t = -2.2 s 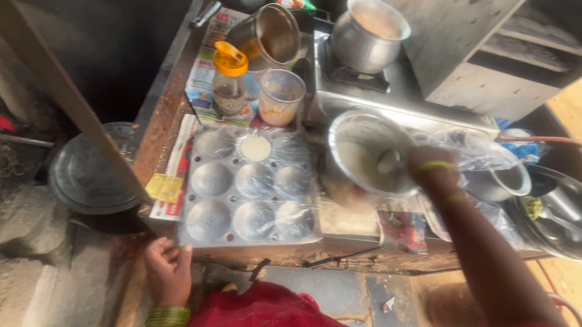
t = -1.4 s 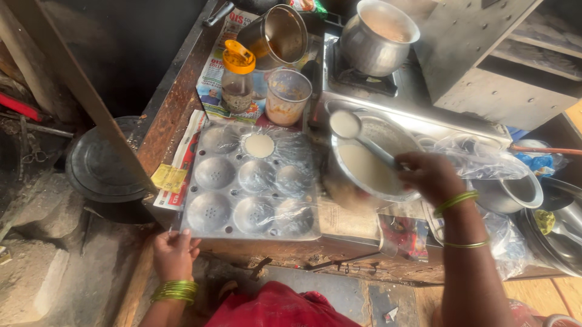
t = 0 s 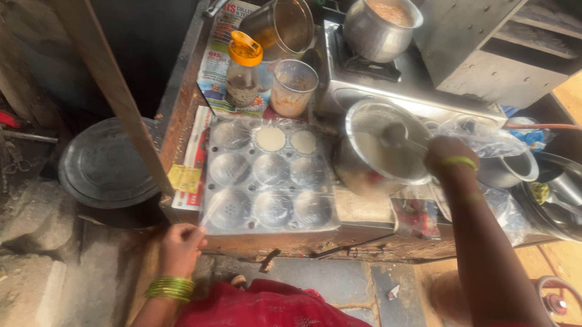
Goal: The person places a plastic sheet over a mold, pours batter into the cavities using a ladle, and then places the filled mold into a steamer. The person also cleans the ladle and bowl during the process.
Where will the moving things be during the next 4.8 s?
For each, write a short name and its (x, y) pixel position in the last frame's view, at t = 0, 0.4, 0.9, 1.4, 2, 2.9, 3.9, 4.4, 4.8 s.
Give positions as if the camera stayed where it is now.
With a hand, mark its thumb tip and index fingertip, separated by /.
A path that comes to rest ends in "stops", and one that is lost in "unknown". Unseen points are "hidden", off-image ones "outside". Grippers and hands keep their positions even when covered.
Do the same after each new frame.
steel ladle: (411, 144) (400, 146) (383, 150) (330, 174) (349, 156) (391, 137) (294, 175) (408, 153) (392, 165)
left hand: (203, 228)/(196, 228) (299, 236)/(305, 213) (317, 227)/(317, 224) (316, 228)/(317, 228) (316, 231)/(317, 230) (289, 234)/(292, 216) (286, 259)/(272, 224) (310, 254)/(304, 212) (326, 263)/(321, 215)
right hand: (430, 150)/(428, 154) (395, 151)/(396, 158) (418, 180)/(410, 170) (365, 202)/(353, 190) (390, 185)/(376, 173) (431, 153)/(423, 149) (332, 185)/(321, 181) (424, 142)/(431, 140) (397, 157)/(397, 161)

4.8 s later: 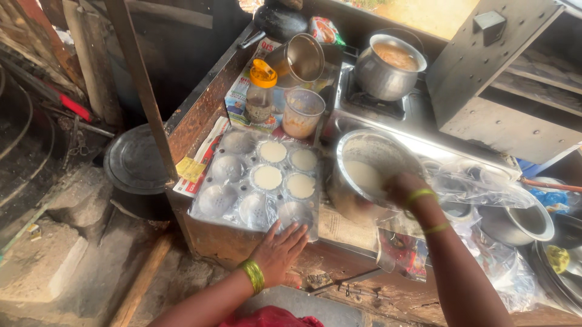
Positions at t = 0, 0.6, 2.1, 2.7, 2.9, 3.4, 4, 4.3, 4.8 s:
steel ladle: (381, 198) (346, 211) (390, 183) (380, 187) (397, 193) (344, 186) (275, 219) (273, 224) (369, 181)
left hand: (301, 283)/(305, 234) (296, 296)/(300, 246) (354, 197)/(346, 193) (361, 204)/(345, 187) (359, 194)/(355, 193) (235, 206)/(212, 196) (203, 207)/(198, 210) (200, 208)/(198, 211) (192, 195)/(183, 188)
right hand: (387, 191)/(388, 196) (382, 239)/(378, 230) (403, 194)/(412, 193) (408, 210)/(402, 205) (430, 215)/(423, 208) (378, 213)/(371, 204) (309, 247)/(302, 238) (302, 257)/(295, 245) (397, 221)/(388, 207)

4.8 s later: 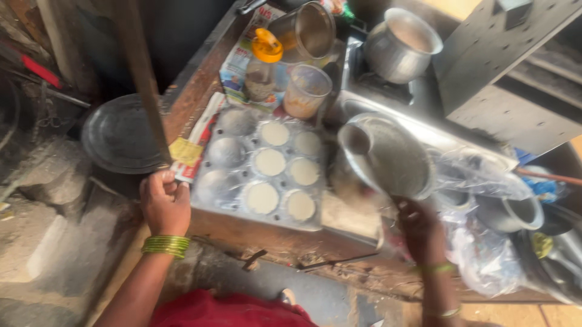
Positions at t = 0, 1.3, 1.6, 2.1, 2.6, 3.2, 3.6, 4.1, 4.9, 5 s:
steel ladle: (375, 171) (400, 217) (412, 189) (390, 118) (277, 132) (271, 129) (264, 147) (321, 132) (402, 153) (408, 158)
wide-rimmed aluminium batter pot: (384, 162) (405, 183) (396, 167) (387, 162) (387, 162) (387, 162) (387, 162) (387, 162) (386, 158) (390, 167)
clear plastic liner sheet: (264, 166) (271, 171) (271, 171) (271, 171) (265, 170) (264, 167) (264, 168) (266, 168) (282, 166) (282, 166)
left hand: (186, 185)/(176, 177) (380, 206)/(364, 175) (370, 179)/(356, 159) (233, 189)/(210, 173) (205, 206)/(195, 208) (201, 202)/(198, 208) (201, 202)/(200, 208) (192, 202)/(192, 208) (365, 184)/(353, 170) (365, 193)/(355, 172)
right hand: (402, 213)/(393, 198) (438, 236)/(426, 226) (454, 219)/(444, 207) (429, 134)/(419, 128) (305, 144)/(298, 136) (290, 152)/(288, 142) (302, 163)/(292, 158) (366, 158)/(356, 151) (427, 168)/(422, 168) (434, 173)/(426, 172)

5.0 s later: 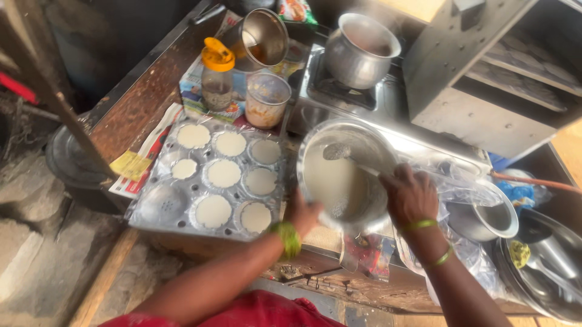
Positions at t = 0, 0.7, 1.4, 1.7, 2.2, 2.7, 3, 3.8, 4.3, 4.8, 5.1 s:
steel ladle: (360, 165) (365, 245) (401, 187) (390, 182) (359, 131) (228, 174) (225, 173) (212, 204) (206, 217) (213, 205) (331, 142)
wide-rimmed aluminium batter pot: (346, 175) (376, 208) (353, 167) (345, 169) stops
left hand: (320, 203)/(312, 181) (343, 252)/(328, 207) (323, 185)/(313, 166) (313, 180)/(298, 164) (159, 218)/(133, 220) (164, 205)/(161, 212) (163, 206)/(162, 216) (160, 207)/(164, 212) (159, 205)/(163, 211) (141, 206)/(123, 203) (265, 169)/(252, 152)
right hand: (387, 181)/(380, 179) (392, 277)/(385, 275) (434, 229)/(426, 214) (429, 212)/(420, 202) (402, 157)/(398, 154) (261, 190)/(256, 180) (253, 191)/(250, 183) (245, 228)/(245, 225) (242, 242)/(236, 234) (247, 236)/(241, 223) (354, 197)/(346, 186)

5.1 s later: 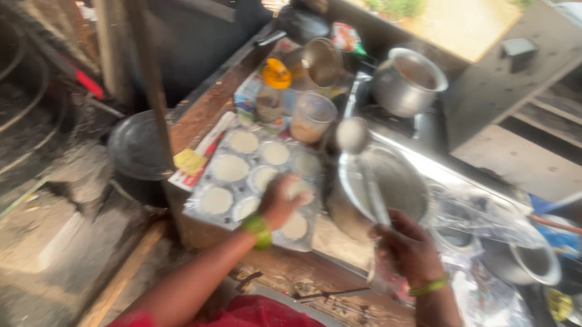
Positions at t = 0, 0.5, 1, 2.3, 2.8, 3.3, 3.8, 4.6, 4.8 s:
steel ladle: (368, 177) (440, 235) (382, 202) (264, 216) (274, 205) (302, 219) (325, 236) (230, 281) (233, 320)
wide-rimmed aluminium batter pot: (378, 193) (388, 210) (399, 217) (49, 296) (93, 317) (136, 311) (161, 295) (193, 303) (204, 303)
left hand: (302, 194)/(292, 176) (349, 202)/(351, 181) (351, 188)/(377, 152) (2, 310)/outside outside/(9, 292) (83, 326)/(62, 279) (109, 302)/(91, 256) (167, 280)/(165, 231) (160, 282)/(159, 229)
right hand: (385, 232)/(378, 221) (460, 285)/(459, 269) (424, 241)/(409, 225) (291, 248)/(291, 241) (298, 242)/(297, 234) (329, 260)/(328, 253) (363, 282)/(359, 274) (284, 291)/(265, 284) (278, 326)/(273, 326)

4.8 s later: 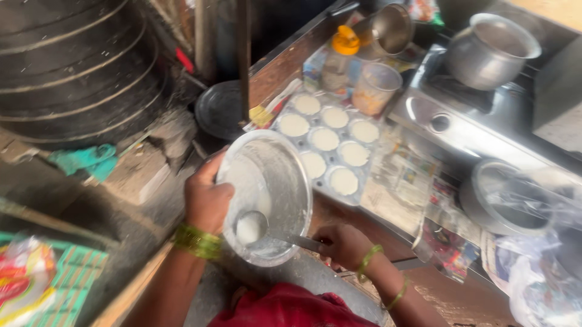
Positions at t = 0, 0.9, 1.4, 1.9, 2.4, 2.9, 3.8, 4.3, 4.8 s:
steel ladle: (282, 236) (391, 164) (400, 136) (368, 142) (342, 167) (331, 186) (244, 239) (365, 199) (317, 157)
wide-rimmed aluminium batter pot: (264, 197) (237, 205) (219, 210) (213, 216) (210, 206) (208, 198) (209, 200) (210, 201) (202, 202)
left hand: (230, 185)/(233, 144) (198, 206)/(188, 169) (179, 217)/(162, 180) (174, 223)/(155, 188) (172, 211)/(160, 179) (170, 194)/(168, 162) (171, 195)/(172, 161) (171, 197)/(173, 164) (163, 202)/(160, 169)
right hand: (319, 248)/(314, 248) (409, 196)/(409, 191) (417, 168)/(420, 161) (393, 168)/(392, 166) (370, 196)/(370, 198) (357, 233)/(355, 221) (289, 270)/(285, 253) (381, 236)/(382, 229) (339, 196)/(339, 187)

